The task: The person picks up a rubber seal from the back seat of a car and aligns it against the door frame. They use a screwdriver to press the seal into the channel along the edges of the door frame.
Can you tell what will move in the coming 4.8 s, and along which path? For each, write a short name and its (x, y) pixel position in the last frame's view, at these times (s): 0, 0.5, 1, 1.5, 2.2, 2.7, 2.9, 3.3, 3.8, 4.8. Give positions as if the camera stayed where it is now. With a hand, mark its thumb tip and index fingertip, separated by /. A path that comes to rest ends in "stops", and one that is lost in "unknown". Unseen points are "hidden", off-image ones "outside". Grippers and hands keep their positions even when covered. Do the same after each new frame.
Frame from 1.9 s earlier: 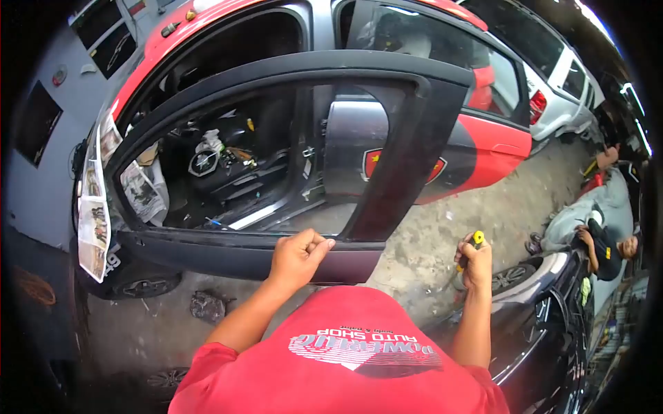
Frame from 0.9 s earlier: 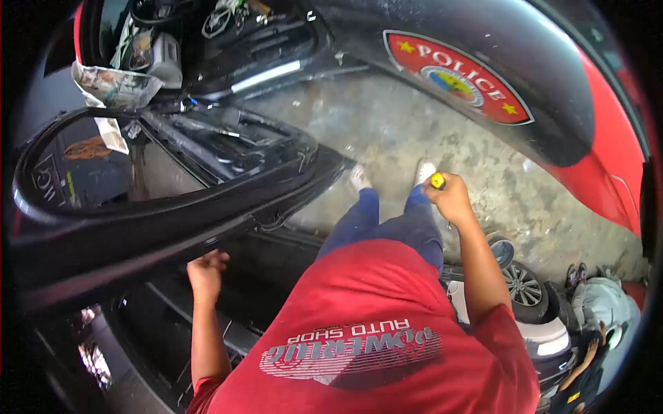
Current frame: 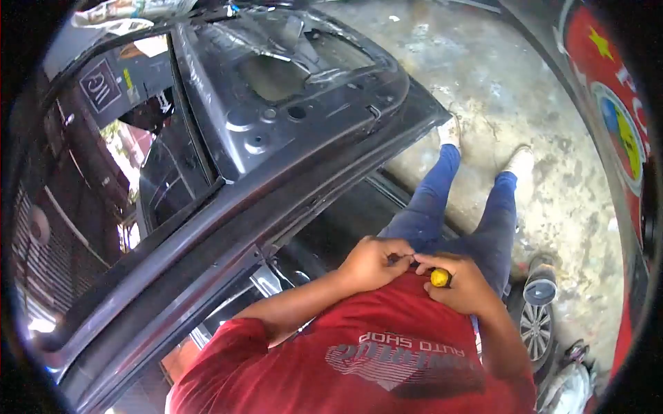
yellow and black screwdriver: (439, 277) (524, 270) (549, 371) hidden hidden (612, 350) hidden hidden hidden hidden
dark gray front car door: (207, 119) (207, 119) (207, 119) (207, 119) (207, 119) (207, 119) (207, 119) (207, 119) (181, 103) (166, 76)
left hand: (407, 259)/(408, 256) (413, 245)/(403, 249) unknown
right hand: (429, 290)/(417, 258) (499, 272)/(508, 248) (534, 366)/(541, 362) (607, 294)/(612, 289) (629, 275)/(633, 268) unknown

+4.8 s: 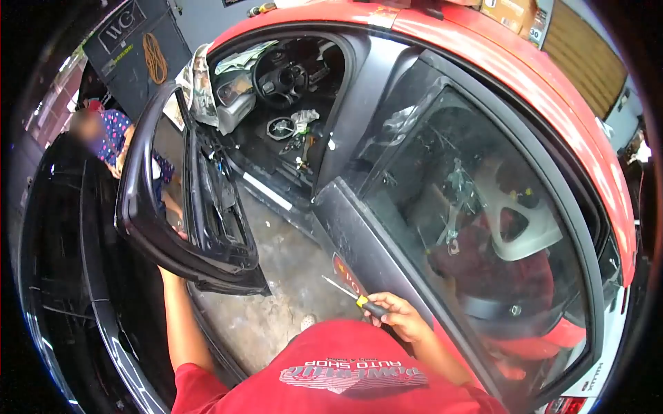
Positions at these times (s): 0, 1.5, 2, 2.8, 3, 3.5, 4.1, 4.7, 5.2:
yellow and black screwdriver: (362, 302) (381, 285) (363, 280) (298, 293) (285, 295) (241, 277) (230, 278) stops
dark gray front car door: (195, 191) (199, 208) (211, 227) (211, 227) (211, 227) (211, 227) (211, 227) (208, 233) (204, 230)
small screw: hidden hidden hidden (264, 300) (251, 302) (204, 283) (197, 287) stops
left hand: (161, 238)/(170, 229) (153, 253)/(153, 241) (205, 305)/(210, 306) (259, 298)/(263, 299) (245, 298)/(250, 298) (205, 287)/(206, 279) (201, 297)/(198, 293) (198, 288)/(193, 283) (198, 292)/(192, 285)
right hand: (383, 315)/(371, 297) (403, 294)/(387, 279) (387, 291)/(369, 276) (317, 296)/(304, 288) (301, 299)/(291, 292) (258, 283)/(248, 273) (246, 282)/(235, 272) (241, 284)/(245, 276) (236, 276)/(243, 273)

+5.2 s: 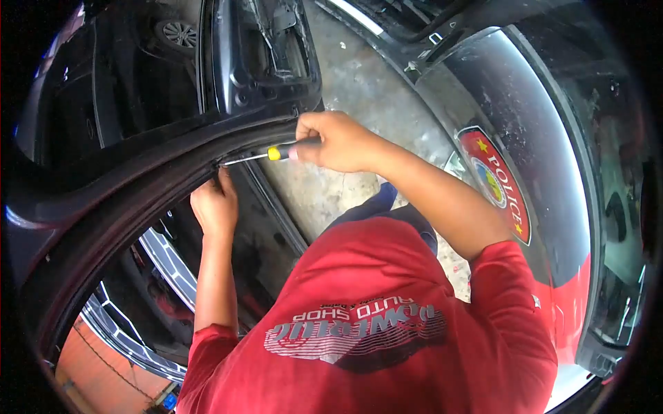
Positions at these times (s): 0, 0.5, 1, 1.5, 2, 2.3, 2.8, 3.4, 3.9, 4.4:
yellow and black screwdriver: (275, 153) (271, 157) (267, 153) (267, 155) (264, 162) (260, 157) (264, 150) (265, 150) (263, 147) (269, 143)
dark gray front car door: (220, 72) (208, 44) (168, 57) (158, 71) (152, 45) (169, 28) (201, 15) outside (217, 7) (213, 18)
left hand: (223, 170)/(214, 159) (221, 172)/(216, 165) (220, 172)/(213, 170) (216, 173)/(214, 179) (213, 181)/(211, 177) (181, 128)/(195, 111) (188, 121)/(203, 110) stops
right hand: (290, 151)/(305, 140) (282, 168)/(298, 145) (272, 161)/(283, 138) (278, 169)/(287, 149) (272, 177)/(262, 155) (272, 169)/(260, 142) (271, 157)/(269, 145) (267, 157)/(260, 158) (265, 154)/(257, 150) (253, 158)/(250, 154)

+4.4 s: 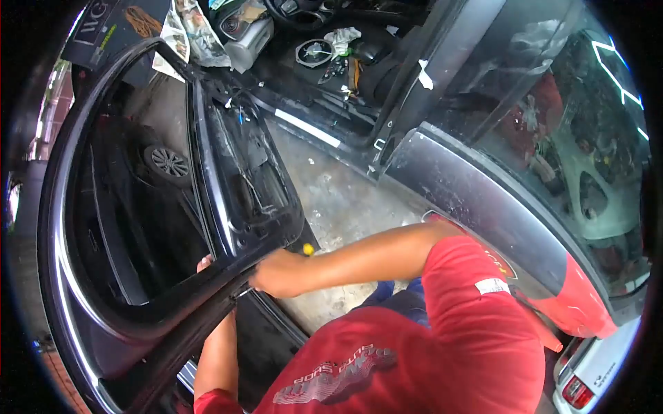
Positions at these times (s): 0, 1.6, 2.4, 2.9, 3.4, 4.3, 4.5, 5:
yellow and black screwdriver: (271, 277) (274, 273) (427, 288) (469, 335) (510, 384) outside outside outside
dark gray front car door: (209, 186) (197, 199) (103, 302) (196, 376) hidden hidden hidden hidden
left hand: (200, 260)/(211, 254) (204, 263)/(209, 260) (228, 271)/(214, 258) (210, 280)/(201, 266) (364, 332)/(363, 329) outside outside (557, 377)/(553, 381)
right hand: (262, 291)/(259, 288) (252, 294)/(250, 292) (418, 298)/(425, 296) (451, 319)/(452, 319) (515, 374)/(512, 369) outside outside outside/(561, 413)

